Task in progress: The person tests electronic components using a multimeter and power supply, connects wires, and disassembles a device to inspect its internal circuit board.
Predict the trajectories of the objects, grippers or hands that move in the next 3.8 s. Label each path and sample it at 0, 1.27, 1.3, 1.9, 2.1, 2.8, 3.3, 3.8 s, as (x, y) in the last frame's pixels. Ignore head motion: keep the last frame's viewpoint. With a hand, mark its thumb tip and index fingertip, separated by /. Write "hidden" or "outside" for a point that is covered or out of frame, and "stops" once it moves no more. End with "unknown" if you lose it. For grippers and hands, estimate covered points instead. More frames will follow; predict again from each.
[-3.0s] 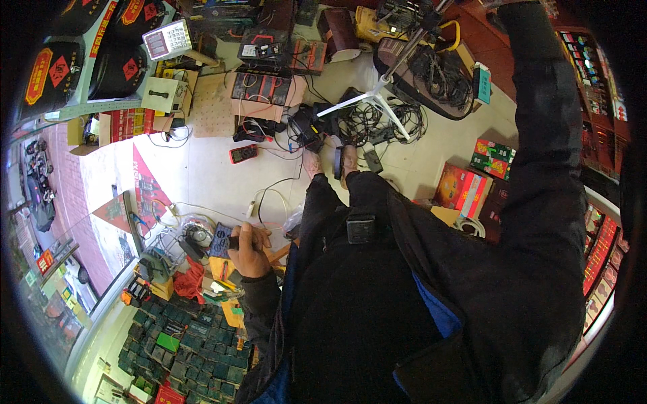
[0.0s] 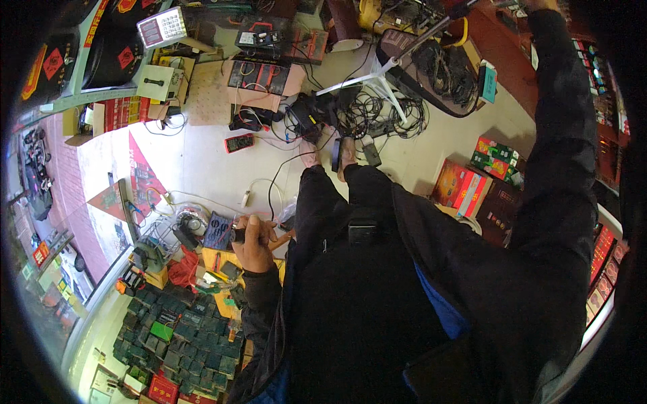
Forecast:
LED lamp on a metal tripod stand: (425, 38) (450, 15) (451, 16) (442, 25) (441, 8) (406, 3) outside outside
black power plug with cord: (239, 235) (196, 241) (196, 241) (193, 244) (193, 245) (191, 236) stops
left hand: (252, 217)/(257, 234) (198, 224)/(209, 236) (198, 224)/(209, 236) (197, 227)/(208, 240) (195, 227)/(207, 240) (196, 218)/(207, 232) stops

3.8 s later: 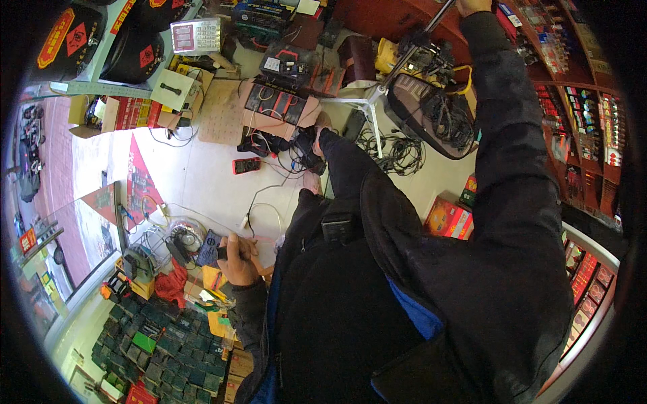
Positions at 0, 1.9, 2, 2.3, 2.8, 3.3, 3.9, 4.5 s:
LED lamp on a metal tripod stand: (417, 42) (434, 64) (435, 64) (450, 70) (438, 65) (430, 65) (429, 72) (444, 68)
black power plug with cord: (223, 252) (227, 249) (228, 249) (234, 246) (232, 245) (232, 235) stops
left hand: (230, 235)/(238, 250) (235, 231)/(241, 247) (236, 231)/(242, 247) (244, 230)/(249, 246) (243, 230)/(249, 246) (244, 222)/(249, 238) stops
right hand: outside outside/(485, 19) outside/(489, 23) (505, 9)/(506, 27) outside/(484, 6) outside (499, 5)/(502, 8) (505, 16)/(500, 16)

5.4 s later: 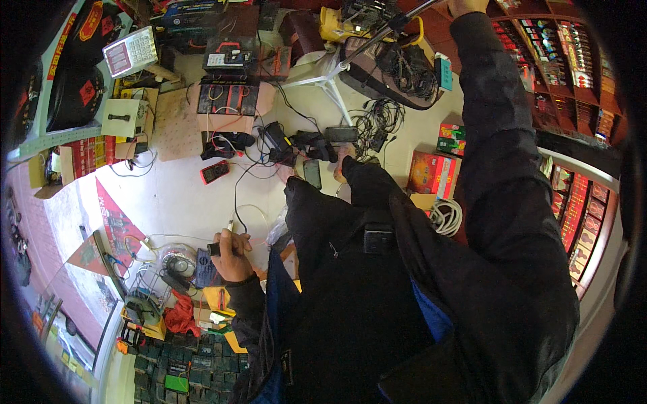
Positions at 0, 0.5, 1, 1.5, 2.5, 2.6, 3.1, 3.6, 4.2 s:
LED lamp on a metal tripod stand: (398, 22) (408, 36) (384, 23) outside outside outside hidden hidden hidden
black power plug with cord: (214, 248) (217, 256) (225, 257) (237, 258) (256, 249) (252, 241) hidden hidden hidden
left hand: (222, 230)/(232, 245) (222, 237)/(232, 252) (231, 237)/(239, 253) (242, 238)/(253, 249) (266, 228)/(270, 242) (262, 219)/(264, 229) (255, 158)/(256, 175) (266, 173)/(271, 187) (262, 202)/(277, 211)
right hand: outside outside outside outside outside outside (402, 93)/(404, 84) unknown

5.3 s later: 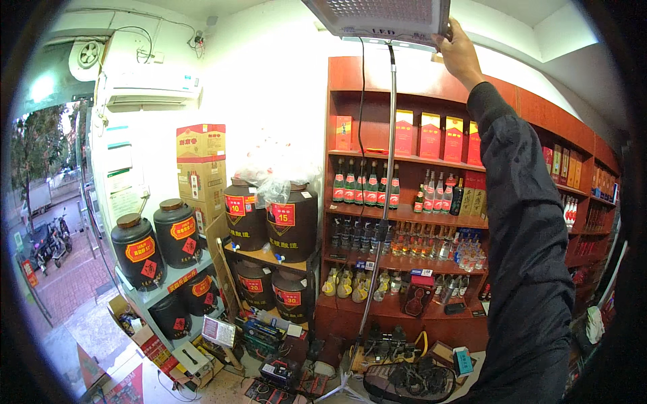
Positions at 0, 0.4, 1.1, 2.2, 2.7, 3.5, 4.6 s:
LED lamp on a metal tripod stand: (383, 228) (382, 231) (384, 227) (383, 228) (383, 230) (348, 367) (348, 367)
right hand: (434, 33)/(441, 14) (431, 39)/(437, 18) (432, 45)/(441, 40) (424, 16)/(428, 17) (421, 21)/(436, 16) (385, 357)/(377, 352) outside

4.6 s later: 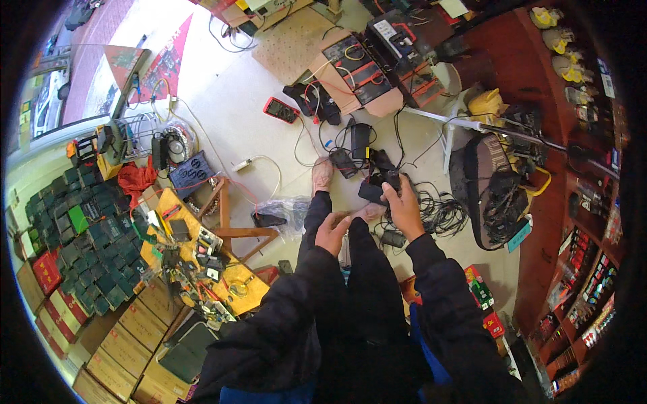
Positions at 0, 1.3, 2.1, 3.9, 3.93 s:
black power plug with cord: (392, 181) (338, 142) (352, 111) (358, 126) (358, 126)
red connector with red and white wires: (315, 120) (315, 111) (343, 110) (354, 118) (354, 118)
left hand: (347, 218)/(345, 211) (321, 113)/(316, 113) (337, 102)/(341, 108) (350, 120)/(358, 113) (350, 120)/(358, 113)
right hand: (386, 185)/(390, 176) (337, 147)/(339, 145) (342, 118)/(349, 114) (361, 132)/(362, 124) (361, 132)/(362, 124)

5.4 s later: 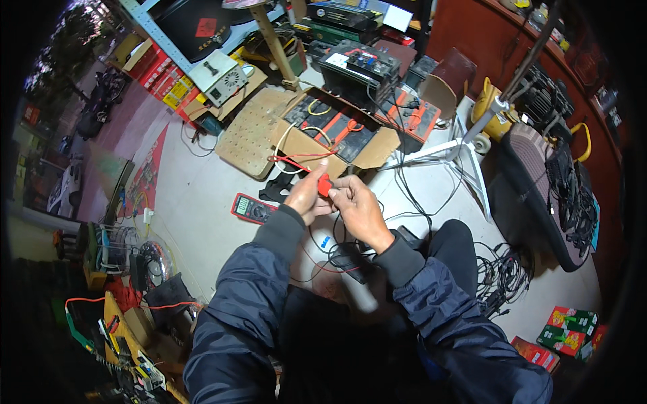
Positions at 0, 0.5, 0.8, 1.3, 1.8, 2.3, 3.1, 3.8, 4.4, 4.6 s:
black power plug with cord: (333, 192) (337, 192) (335, 191) (362, 190) hidden hidden hidden hidden hidden hidden
red connector with red and white wires: (323, 185) (342, 177) (342, 177) (346, 186) (312, 220) stops
left hand: (325, 163)/(330, 181) (331, 165)/(339, 169) (333, 167)/(339, 172) (313, 191)/(301, 192) (328, 182)/(321, 170) (318, 168)/(310, 151) (370, 284)/(359, 266) (394, 385)/(382, 377) (345, 348)/(341, 337) (316, 317)/(313, 302)
right hand: (334, 193)/(337, 188) (335, 189)/(333, 189) (334, 188)/(332, 190) (369, 186)/(377, 179) (363, 187)/(361, 180) (377, 179)/(379, 174) (396, 283)/(403, 256) (454, 346)/(446, 321) (389, 365)/(380, 358) (379, 359)/(375, 350)

